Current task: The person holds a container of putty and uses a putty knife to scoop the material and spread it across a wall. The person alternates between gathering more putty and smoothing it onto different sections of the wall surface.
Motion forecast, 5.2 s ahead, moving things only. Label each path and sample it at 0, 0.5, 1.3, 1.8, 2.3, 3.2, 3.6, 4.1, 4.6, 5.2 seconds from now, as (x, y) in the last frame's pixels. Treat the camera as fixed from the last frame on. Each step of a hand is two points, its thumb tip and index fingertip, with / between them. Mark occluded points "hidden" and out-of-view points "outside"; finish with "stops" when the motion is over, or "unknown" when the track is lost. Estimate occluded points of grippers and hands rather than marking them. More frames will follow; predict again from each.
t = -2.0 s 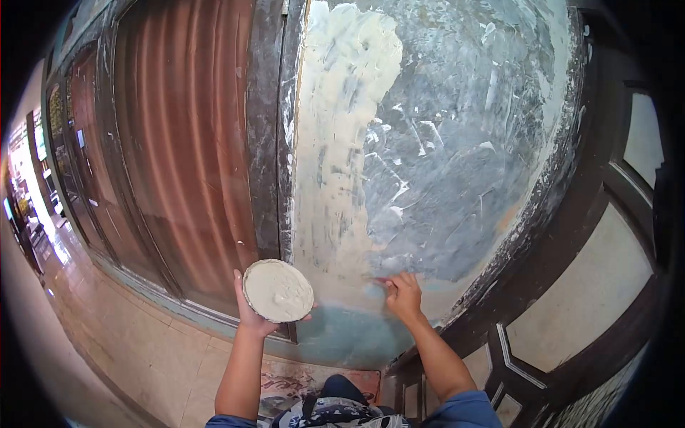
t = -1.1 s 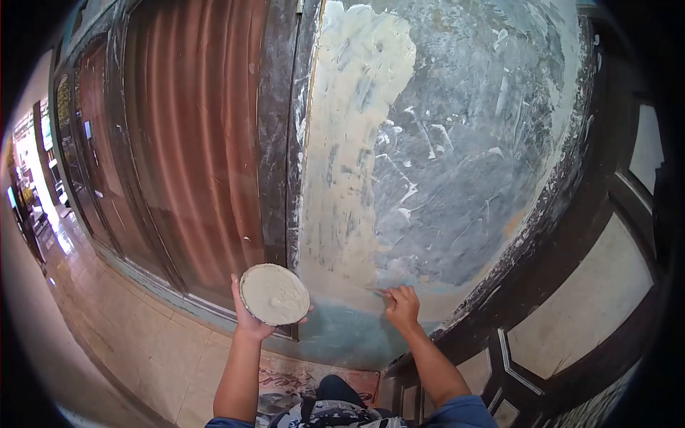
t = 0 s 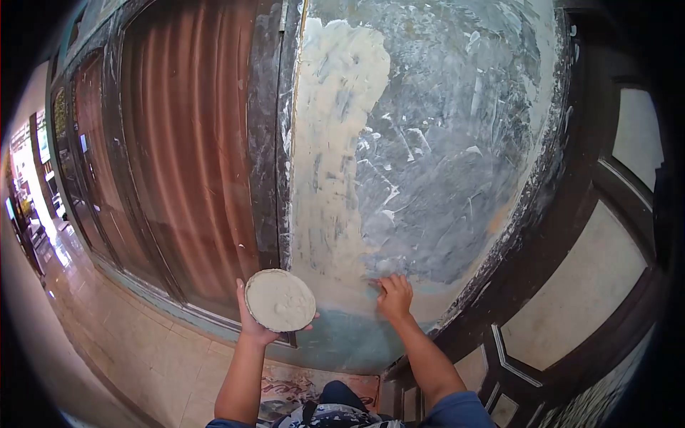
round container of putty: (280, 301) (286, 301) (299, 296) (306, 297) (298, 301) (282, 297) (278, 297) (281, 294) (294, 285) (304, 290)
red putty knife: (377, 281) (378, 264) (349, 285) (356, 284) (382, 262) (379, 252) (386, 244) (388, 245) (354, 279) (360, 281)
left hand: (234, 279)/(292, 275) (239, 279)/(297, 275) (253, 273)/(307, 267) (261, 272)/(314, 267) (250, 277)/(308, 270) (233, 281)/(288, 269) (228, 282)/(285, 269) (232, 276)/(289, 266) (242, 266)/(297, 256) (255, 268)/(311, 261)
right hand: (383, 287)/(379, 282) (390, 272)/(384, 265) (359, 308)/(346, 301) (367, 306)/(355, 296) (392, 262)/(391, 257) (386, 254)/(386, 249) (394, 246)/(393, 242) (400, 246)/(398, 242) (373, 301)/(353, 293) (376, 298)/(362, 291)

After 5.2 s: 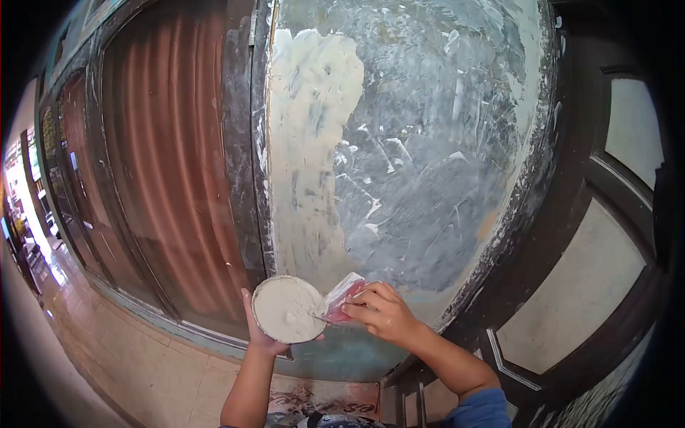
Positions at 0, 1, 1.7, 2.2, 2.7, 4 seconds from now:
round container of putty: (289, 309) hidden (268, 314) (280, 300) (310, 287) (305, 299)
red putty knife: (344, 300) (376, 306) (372, 300) (372, 281) (378, 278) (364, 291)
right hand: (361, 315)/(345, 310) (378, 307)/(377, 304) (376, 303)/(377, 300) (383, 286)/(375, 281) (401, 301)/(378, 294) (387, 305)/(373, 296)

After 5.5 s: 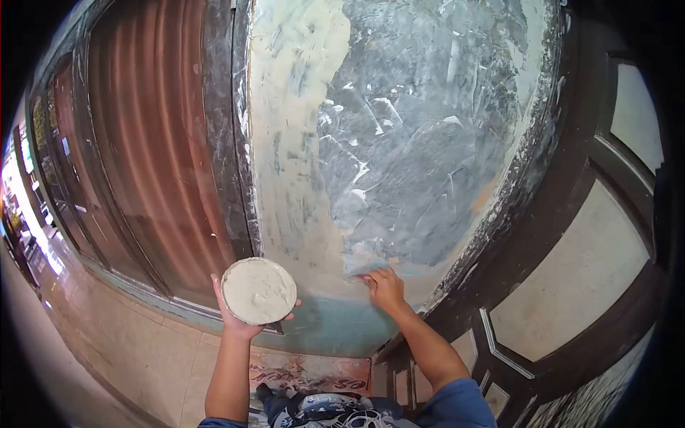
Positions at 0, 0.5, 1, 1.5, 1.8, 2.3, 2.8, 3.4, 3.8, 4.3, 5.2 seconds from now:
round container of putty: (259, 291) (253, 294) (253, 295) (247, 295) (247, 293) (243, 276) (268, 270) (274, 262) (271, 261) (276, 268) (253, 290)
red putty knife: (365, 276) (359, 281) (358, 271) (360, 274) (359, 275) (352, 261) (344, 238) (340, 252) (333, 249) (331, 248) (361, 272)
left hand: (210, 274)/(267, 262) (204, 277)/(261, 267) (203, 278)/(260, 266) (198, 279)/(254, 267) (197, 276)/(254, 263) (192, 259)/(251, 246) (216, 252)/(275, 239) (219, 240)/(279, 227) (216, 241)/(276, 228) (220, 247)/(287, 237) (203, 278)/(261, 262)
right hand: (366, 279)/(368, 278) (362, 283)/(362, 282) (361, 273)/(363, 272) (362, 275)/(365, 276) (361, 276)/(363, 275) (356, 263)/(357, 262) (365, 245)/(356, 238) (362, 272)/(340, 263) (354, 267)/(337, 256) (350, 258)/(343, 250) (364, 274)/(366, 272)

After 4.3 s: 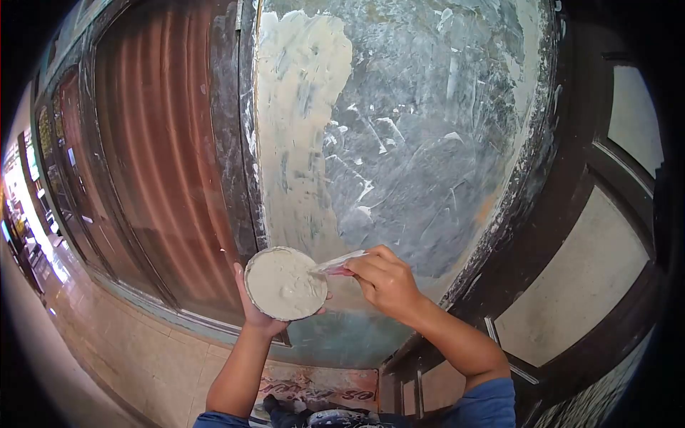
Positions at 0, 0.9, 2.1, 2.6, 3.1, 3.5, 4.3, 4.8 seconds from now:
round container of putty: (286, 284) (263, 304) (262, 304) (262, 305) (271, 300) (276, 303) (281, 309) (273, 310)
red putty knife: (338, 264) (367, 285) (362, 289) (364, 286) (337, 281) (335, 288) (340, 279) (374, 289)
left hand: (232, 263)/(296, 253) (215, 292)/(270, 277) (213, 291)/(269, 278) (212, 291)/(269, 277) (222, 283)/(280, 272) (225, 285)/(280, 273) (229, 289)/(292, 279) (221, 291)/(280, 279)
right hand: (357, 273)/(350, 265) (371, 288)/(372, 285) (365, 290)/(365, 289) (368, 288)/(369, 286) (355, 302)/(341, 295) (348, 314)/(332, 306) (360, 300)/(345, 289) (377, 291)/(378, 289)

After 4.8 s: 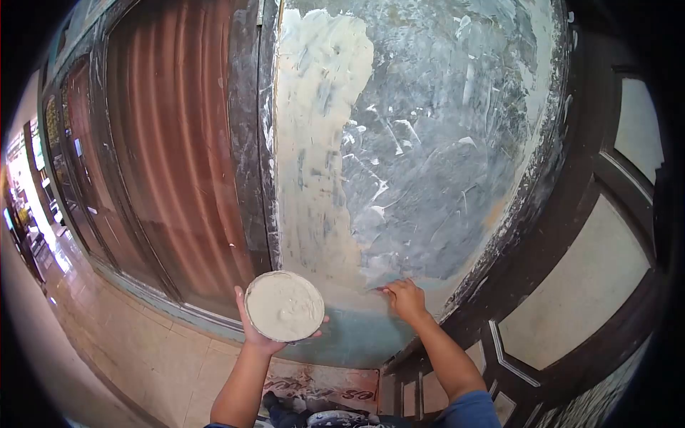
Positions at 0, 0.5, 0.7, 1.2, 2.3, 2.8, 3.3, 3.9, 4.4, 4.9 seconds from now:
round container of putty: (285, 306) (283, 306) (282, 306) (282, 306) (296, 297) (300, 297) (287, 299) (290, 303) stops
red putty knife: (383, 289) (383, 283) (385, 284) (383, 290) (356, 290) (353, 289) (391, 285) (386, 292) (390, 287) (388, 285)
left hand: (232, 286)/(292, 275) (230, 286)/(291, 276) (232, 287)/(289, 276) (230, 287)/(290, 276) (243, 274)/(302, 266) (249, 272)/(307, 265) (234, 279)/(295, 268) (236, 283)/(300, 272) (241, 281)/(306, 273) (243, 281)/(305, 272)
right hand: (386, 290)/(386, 288) (386, 286)/(387, 285) (389, 285)/(390, 284) (385, 292)/(387, 291) (370, 316)/(357, 306) (374, 308)/(360, 298) (400, 285)/(398, 284) (391, 295)/(390, 292) (392, 289)/(393, 287) (393, 289)/(393, 287)

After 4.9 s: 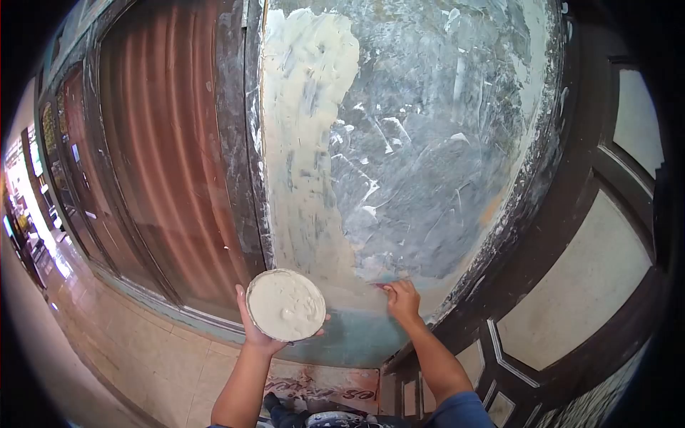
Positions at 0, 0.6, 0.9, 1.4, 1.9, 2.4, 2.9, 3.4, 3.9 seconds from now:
round container of putty: (286, 305) (280, 304) (282, 304) (275, 309) (277, 305) (281, 293) (286, 292) (279, 292) (247, 276)
red putty knife: (383, 286) (388, 290) (388, 287) (384, 281) (378, 268) (352, 275) (357, 274) (366, 263) (350, 231)
left hand: (234, 284)/(296, 275) (228, 286)/(288, 274) (228, 285)/(292, 275) (223, 290)/(285, 279) (222, 283)/(288, 273) (220, 269)/(288, 255) (226, 266)/(298, 254) (210, 264)/(295, 250) (177, 251)/(255, 225)
right hand: (388, 289)/(389, 287) (392, 290)/(393, 287) (390, 290)/(392, 288) (390, 285)/(391, 282) (387, 269)/(385, 265) (372, 304)/(355, 294) (372, 302)/(360, 292) (389, 282)/(376, 273) (385, 239)/(376, 232)

